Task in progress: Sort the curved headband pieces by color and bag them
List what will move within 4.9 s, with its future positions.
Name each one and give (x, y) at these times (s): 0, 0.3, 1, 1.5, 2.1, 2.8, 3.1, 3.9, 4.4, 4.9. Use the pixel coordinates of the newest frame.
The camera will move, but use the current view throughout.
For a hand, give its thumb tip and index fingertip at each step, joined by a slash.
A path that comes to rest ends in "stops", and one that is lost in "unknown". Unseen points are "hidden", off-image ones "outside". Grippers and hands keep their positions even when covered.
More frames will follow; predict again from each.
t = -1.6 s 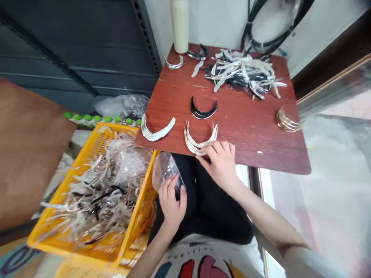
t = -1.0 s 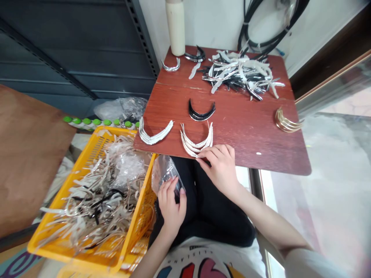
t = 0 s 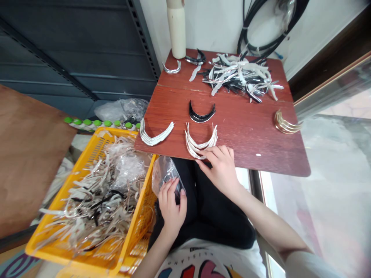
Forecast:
bunch of cream curved headband pieces: (199, 150) (199, 150) (198, 150) (198, 150) (199, 151) (193, 151) (196, 154) (177, 180) stops
right hand: (200, 159)/(199, 152) (200, 158)/(199, 152) (200, 157)/(201, 154) (199, 155)/(201, 147) (203, 158)/(202, 153) (197, 159)/(196, 154) (198, 162)/(199, 160) (187, 194)/(184, 190) (188, 194)/(188, 192) (188, 202)/(189, 195)

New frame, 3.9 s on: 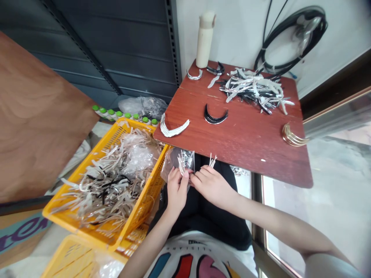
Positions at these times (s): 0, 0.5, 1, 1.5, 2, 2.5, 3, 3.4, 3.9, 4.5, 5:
bunch of cream curved headband pieces: (187, 169) (187, 168) (187, 170) (190, 202) (191, 182) (190, 186) (186, 210) (183, 183) (181, 179) (189, 187) (189, 188)
clear plastic zip bag: (176, 164) (177, 163) (178, 164) (178, 166) (179, 167) (182, 167) (180, 183) (181, 173) (179, 166) stops
left hand: (186, 173)/(193, 171) (187, 172)/(193, 175) (185, 174)/(191, 175) (181, 179)/(187, 178) (181, 188)/(187, 181) (180, 181)/(178, 185) (180, 203)/(177, 209) (182, 193)/(182, 196) (179, 187)/(181, 183) stops
right hand: (194, 182)/(191, 179) (194, 183)/(194, 182) (192, 191)/(194, 185) (196, 215)/(193, 200) (193, 191)/(193, 184) (191, 192)/(195, 191) (186, 223)/(194, 214) (184, 205)/(190, 200) (183, 191)/(185, 187) (194, 180)/(194, 185) (192, 182)/(190, 181)

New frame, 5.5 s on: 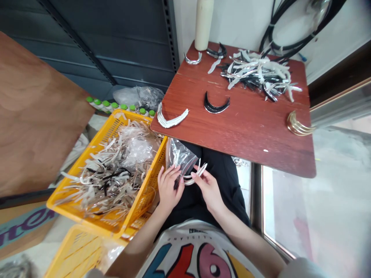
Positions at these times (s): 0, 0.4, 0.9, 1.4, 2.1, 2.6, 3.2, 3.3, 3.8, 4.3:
bunch of cream curved headband pieces: (191, 179) (192, 179) (192, 179) (188, 180) (188, 172) (180, 171) (168, 183) (167, 182) hidden hidden
clear plastic zip bag: (180, 159) (179, 158) (179, 160) (181, 161) (177, 165) (169, 173) (176, 176) (177, 175) (146, 168) (138, 163)
left hand: (181, 180)/(182, 172) (182, 180)/(183, 174) (182, 180)/(185, 177) (179, 181)/(181, 179) (185, 180)/(186, 180) (188, 179)/(190, 179) (197, 184)/(198, 185) (196, 183)/(198, 182) (140, 159)/(145, 159) (130, 148)/(137, 152)
right hand: (193, 174)/(193, 168) (194, 170)/(194, 167) (194, 168)/(193, 171) (189, 174)/(192, 180) (189, 177)/(186, 180) (191, 173)/(186, 173) (195, 166)/(194, 169) (194, 165)/(193, 168) (150, 165)/(152, 165) (135, 148)/(136, 153)

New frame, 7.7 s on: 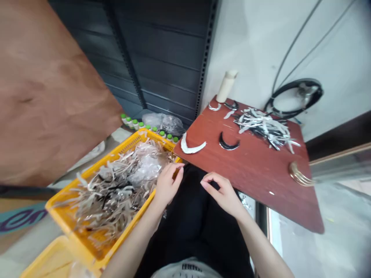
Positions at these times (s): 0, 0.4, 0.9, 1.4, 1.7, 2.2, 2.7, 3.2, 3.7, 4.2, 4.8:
single black curved headband piece: hidden hidden hidden (288, 138) (246, 178) (221, 164) (216, 166) (226, 150) hidden hidden hidden
left hand: (181, 172)/(185, 168) (209, 184)/(212, 182) (211, 183)/(214, 182) (209, 183)/(212, 176) (232, 185)/(234, 175) (227, 169)/(223, 175) (219, 174)/(217, 180) (215, 177)/(216, 175) (166, 169)/(165, 168) (150, 163)/(146, 163) (125, 173)/(120, 166)
right hand: (204, 183)/(204, 185) (265, 153)/(264, 154) (269, 136)/(272, 136) (284, 140)/(278, 141) (253, 182)/(253, 184) (234, 163)/(232, 153) (222, 175)/(222, 174) (234, 152)/(231, 152) (234, 160)/(231, 157) (214, 194)/(209, 189) (186, 179)/(183, 170)

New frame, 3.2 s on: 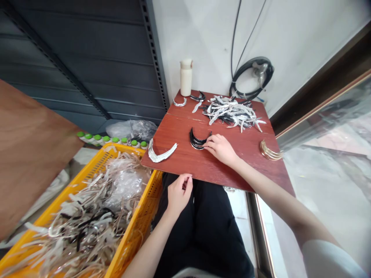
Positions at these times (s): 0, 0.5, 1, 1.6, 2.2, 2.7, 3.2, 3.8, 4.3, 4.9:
clear plastic zip bag: hidden hidden (127, 183) (107, 198) (174, 210) (172, 210) (174, 209) (173, 207) (174, 210) (166, 206)
left hand: (190, 180)/(192, 177) (142, 184)/(141, 183) (124, 181)/(119, 182) (64, 219)/(58, 211) (147, 209)/(150, 199) (143, 192)/(143, 195) (140, 212)/(145, 222) (148, 191)/(150, 197) (172, 208)/(170, 200) (184, 220)/(184, 210)
right hand: (205, 147)/(203, 147) (204, 158)/(201, 155) (189, 200)/(181, 199) (154, 196)/(153, 184) (198, 195)/(197, 196) (197, 202)/(197, 205) (199, 198)/(200, 200) (197, 200)/(197, 203) (192, 202)/(193, 208) (180, 204)/(186, 212)

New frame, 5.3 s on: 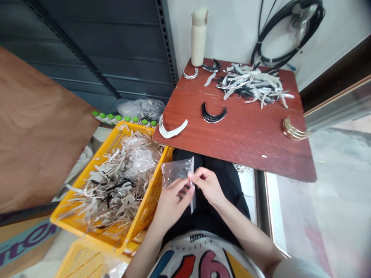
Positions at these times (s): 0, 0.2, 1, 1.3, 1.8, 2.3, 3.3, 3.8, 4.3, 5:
bunch of black curved headband pieces: (213, 117) (213, 117) (213, 117) (213, 117) (213, 117) (213, 117) (208, 131) (209, 136) (208, 149) (208, 157)
clear plastic zip bag: (178, 177) (178, 175) (182, 172) (182, 170) (182, 168) (178, 164) stops
left hand: (193, 189)/(196, 182) (190, 188)/(194, 180) (194, 184)/(198, 175) (194, 180)/(197, 175) (179, 177)/(180, 176) (187, 180)/(188, 174) (187, 181)/(186, 171) stops
right hand: (189, 174)/(196, 183) (189, 174)/(195, 183) (191, 170)/(198, 179) (192, 172)/(197, 175) (200, 172)/(205, 175) (208, 139)/(209, 139) (212, 135)/(213, 132) (214, 139)/(214, 137) (213, 155)/(211, 150) (219, 160)/(210, 153)

